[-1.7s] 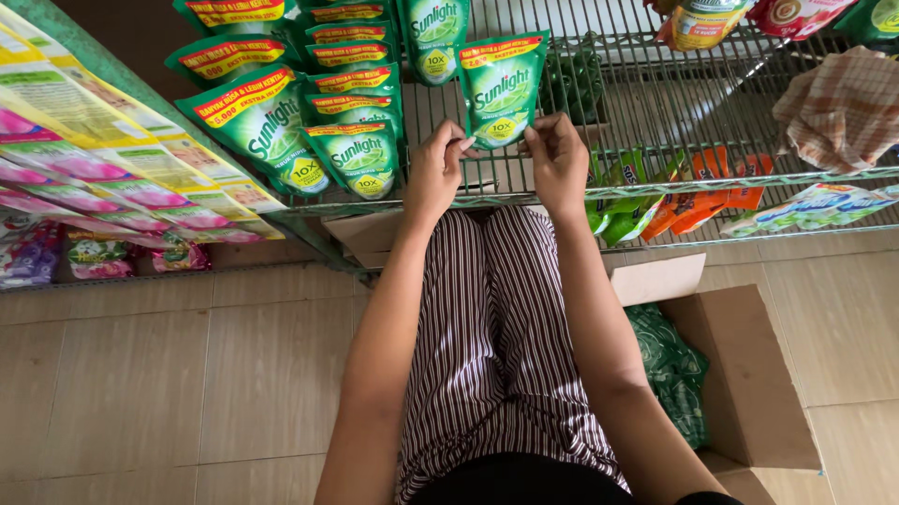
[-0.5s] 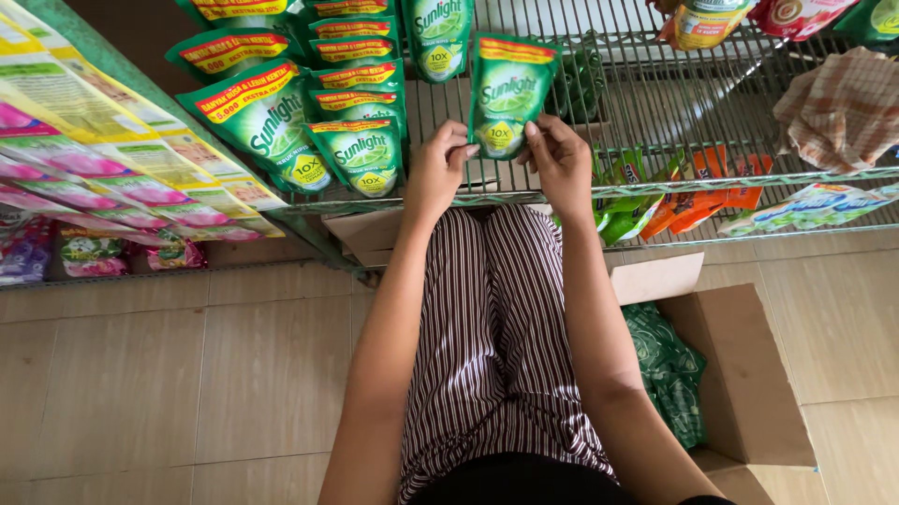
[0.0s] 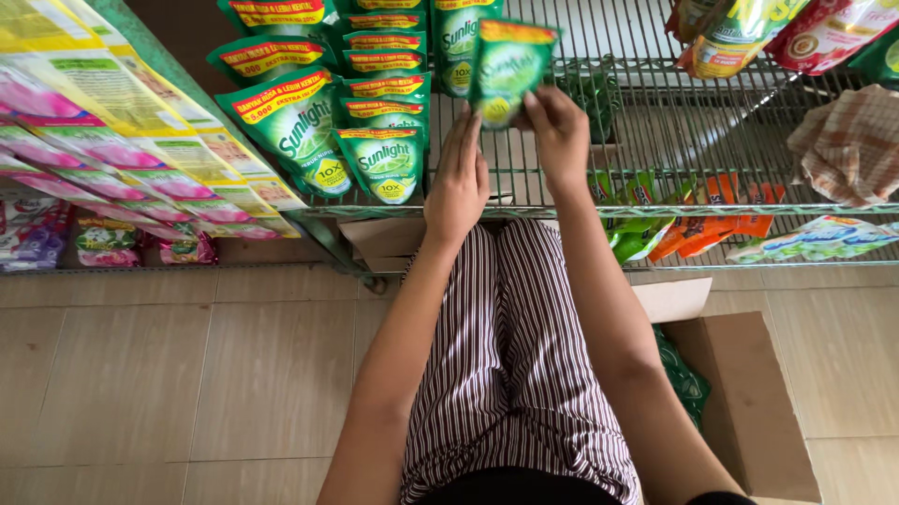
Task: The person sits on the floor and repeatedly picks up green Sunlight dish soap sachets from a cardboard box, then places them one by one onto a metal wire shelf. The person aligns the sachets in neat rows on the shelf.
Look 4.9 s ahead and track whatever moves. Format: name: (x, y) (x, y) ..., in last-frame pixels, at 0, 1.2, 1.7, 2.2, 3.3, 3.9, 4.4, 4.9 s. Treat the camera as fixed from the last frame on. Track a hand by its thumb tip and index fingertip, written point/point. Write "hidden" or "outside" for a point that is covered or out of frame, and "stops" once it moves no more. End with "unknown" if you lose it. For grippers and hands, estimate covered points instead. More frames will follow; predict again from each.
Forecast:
green Sunlight dish soap sachet: (508, 73) (456, 58) stops
bunch of green Sunlight sachets: hidden hidden hidden hidden (684, 370) (744, 351) (804, 240) (689, 138)
left hand: (475, 153)/(473, 113) (489, 152)/(486, 114) (731, 289)/(754, 246) (706, 324)/(744, 301) (706, 312)/(718, 288) (687, 309)/(693, 279) (594, 171)/(608, 130) (539, 144)/(539, 110)
right hand: (530, 98)/(524, 96) (515, 77)/(525, 62) (676, 296)/(694, 279) (670, 408)/(694, 407) (652, 364)/(659, 372) (743, 366)/(751, 371) (880, 209)/(858, 199) (665, 188)/(656, 169)

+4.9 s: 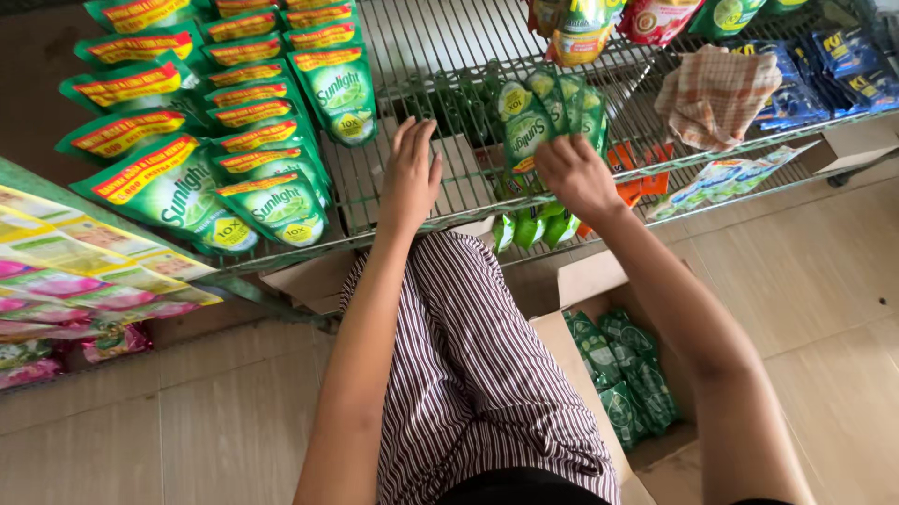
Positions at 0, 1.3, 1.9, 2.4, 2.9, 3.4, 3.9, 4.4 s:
green Sunlight dish soap sachet: hidden (516, 117) (479, 119) (459, 120) (442, 103) (430, 91) (433, 95) (433, 104)
left hand: (439, 152)/(429, 122) (446, 155)/(428, 130) (426, 155)/(420, 124) (433, 160)/(434, 156) (420, 156)/(415, 142) (410, 156)/(410, 149) (397, 154)/(401, 160) (390, 158)/(396, 160)
right hand: (559, 165)/(546, 152) (551, 120)/(555, 111) (504, 99)/(476, 95) (469, 138)/(517, 70) (457, 136)/(453, 127) (455, 145)/(455, 142) (458, 145)/(460, 150) (452, 149)/(452, 145)

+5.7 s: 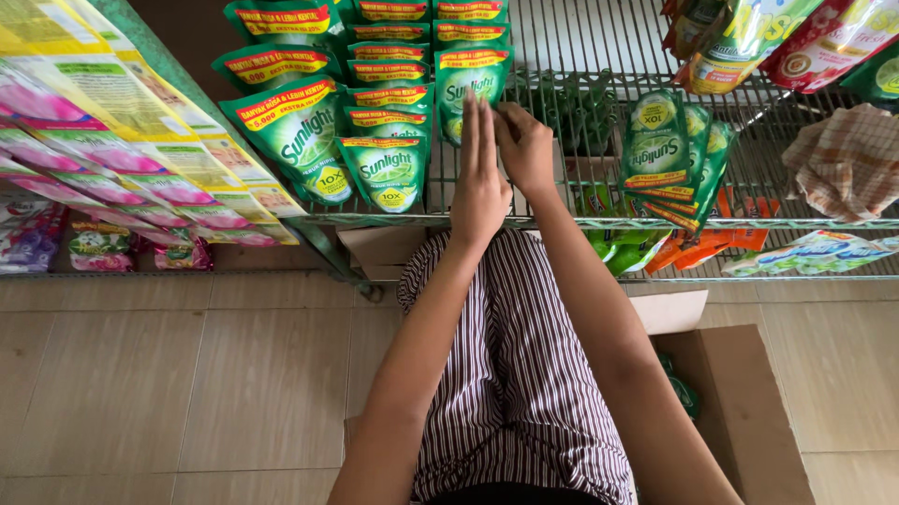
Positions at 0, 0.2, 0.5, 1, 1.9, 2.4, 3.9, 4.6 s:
bunch of green Sunlight sachets: (671, 154) (671, 154) (671, 154) (671, 154) (671, 154) (692, 153) (681, 158) (681, 158)
green Sunlight dish soap sachet: (468, 93) (468, 89) (473, 87) (475, 87) (481, 80) stops
green Sunlight dish soap sachet: hidden hidden hidden hidden hidden (658, 137) (552, 123) (559, 118)
left hand: (488, 167)/(481, 102) (497, 165)/(485, 100) (502, 163)/(485, 101) (496, 159)/(486, 100) (522, 154)/(523, 109) (520, 160)/(527, 125) (527, 174)/(526, 161) (524, 173)/(529, 151)
right hand: (495, 114)/(496, 109) (495, 116)/(496, 107) (494, 116)/(497, 109) (493, 117)/(498, 110) (675, 154)/(689, 155) (682, 170)/(689, 168) (583, 161)/(580, 161) (587, 162)/(584, 161)

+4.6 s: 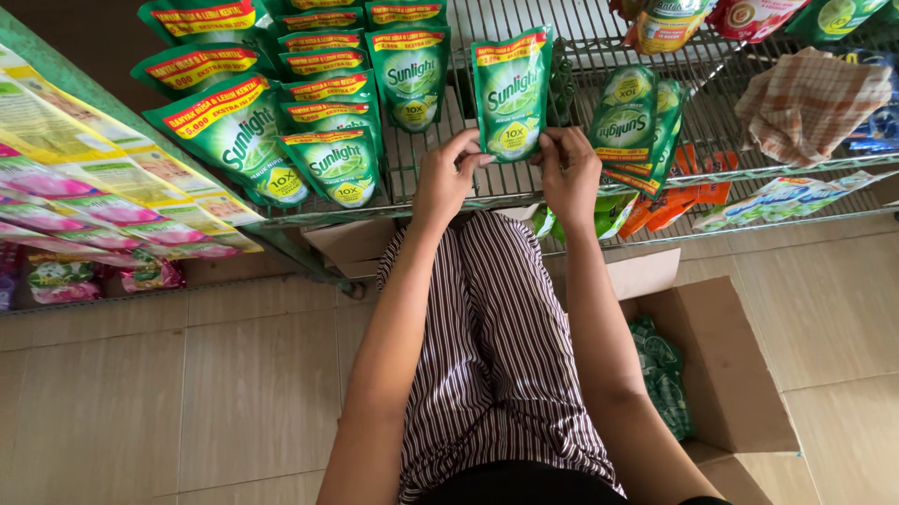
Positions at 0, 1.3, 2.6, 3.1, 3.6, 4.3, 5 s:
green Sunlight dish soap sachet: (511, 95) (448, 92) (418, 99) stops
green Sunlight dish soap sachet: hidden hidden hidden (628, 114) (637, 110) (557, 131) (539, 120)
left hand: (482, 155)/(484, 132) (442, 187)/(429, 157) (440, 188)/(432, 162) (536, 172)/(541, 133) (543, 157)/(543, 131) (518, 148)/(516, 125) (522, 170)/(517, 147)
right hand: (543, 138)/(540, 137) (480, 123)/(474, 121) (442, 132)/(442, 117) (639, 145)/(670, 139) (666, 125)/(682, 126) (546, 102)/(553, 90) (547, 171)/(561, 152)

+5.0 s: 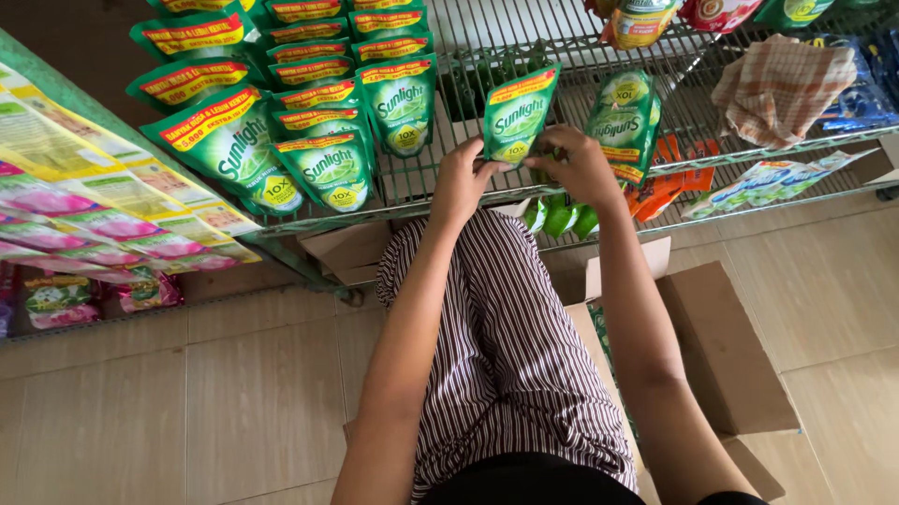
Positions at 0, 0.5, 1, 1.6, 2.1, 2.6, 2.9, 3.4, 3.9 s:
green Sunlight dish soap sachet: (518, 116) (516, 108) (523, 100) (535, 97) (540, 113) (525, 123) (441, 112) (408, 131) (407, 128)
left hand: (506, 166)/(499, 144) (505, 166)/(500, 139) (516, 170)/(502, 156) (517, 164)/(501, 166) (505, 165)/(494, 164) (459, 195)/(445, 177) (437, 210)/(428, 192) (427, 207)/(421, 197) (429, 204)/(423, 196)
right hand: (530, 166)/(542, 146) (542, 149)/(547, 144) (548, 147)/(553, 142) (560, 136)/(564, 134) (548, 145)/(547, 132) (541, 139)/(535, 141) (468, 136)/(464, 134) (437, 150)/(436, 152) (440, 152)/(437, 150)

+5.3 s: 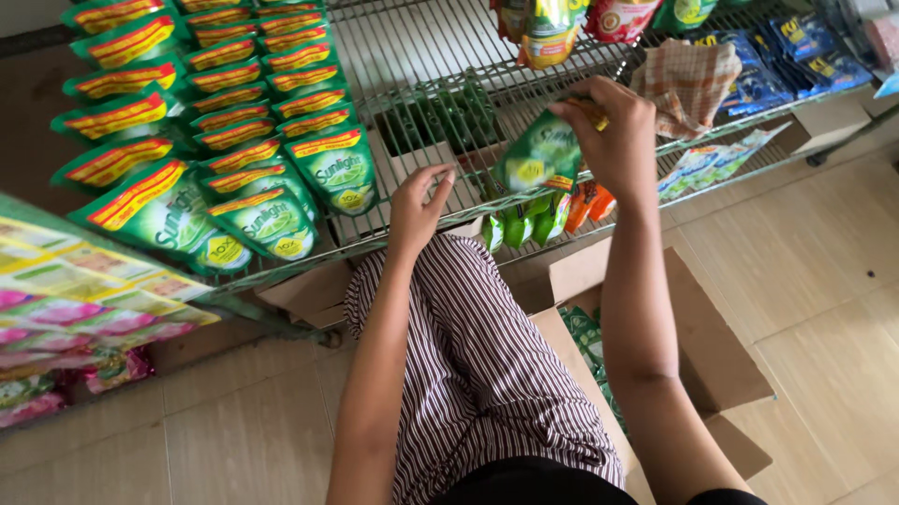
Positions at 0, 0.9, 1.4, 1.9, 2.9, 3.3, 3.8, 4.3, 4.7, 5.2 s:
green Sunlight dish soap sachet: (545, 149) (448, 170) (422, 210) (362, 187) (338, 196) stops
green Sunlight dish soap sachet: hidden (555, 146) (555, 146) (555, 146) (555, 146) (555, 146) (555, 146) (529, 200) (495, 201) (441, 191)
left hand: (453, 177)/(454, 164) (412, 238)/(425, 227) (380, 255)/(385, 242) (318, 271)/(299, 248) (336, 267)/(334, 245) (409, 242)/(411, 222) (442, 237)/(449, 223) (525, 274)/(491, 224) (464, 252)/(460, 234) (420, 254)/(428, 243)
right hand: (555, 105)/(570, 99) (481, 225)/(484, 198) (437, 246)/(443, 239) (392, 204)/(390, 208) (378, 208)/(375, 205) (466, 193)/(460, 178) (576, 183)/(577, 166) (553, 181)/(552, 178) (501, 197)/(505, 192) (486, 235)/(487, 217)

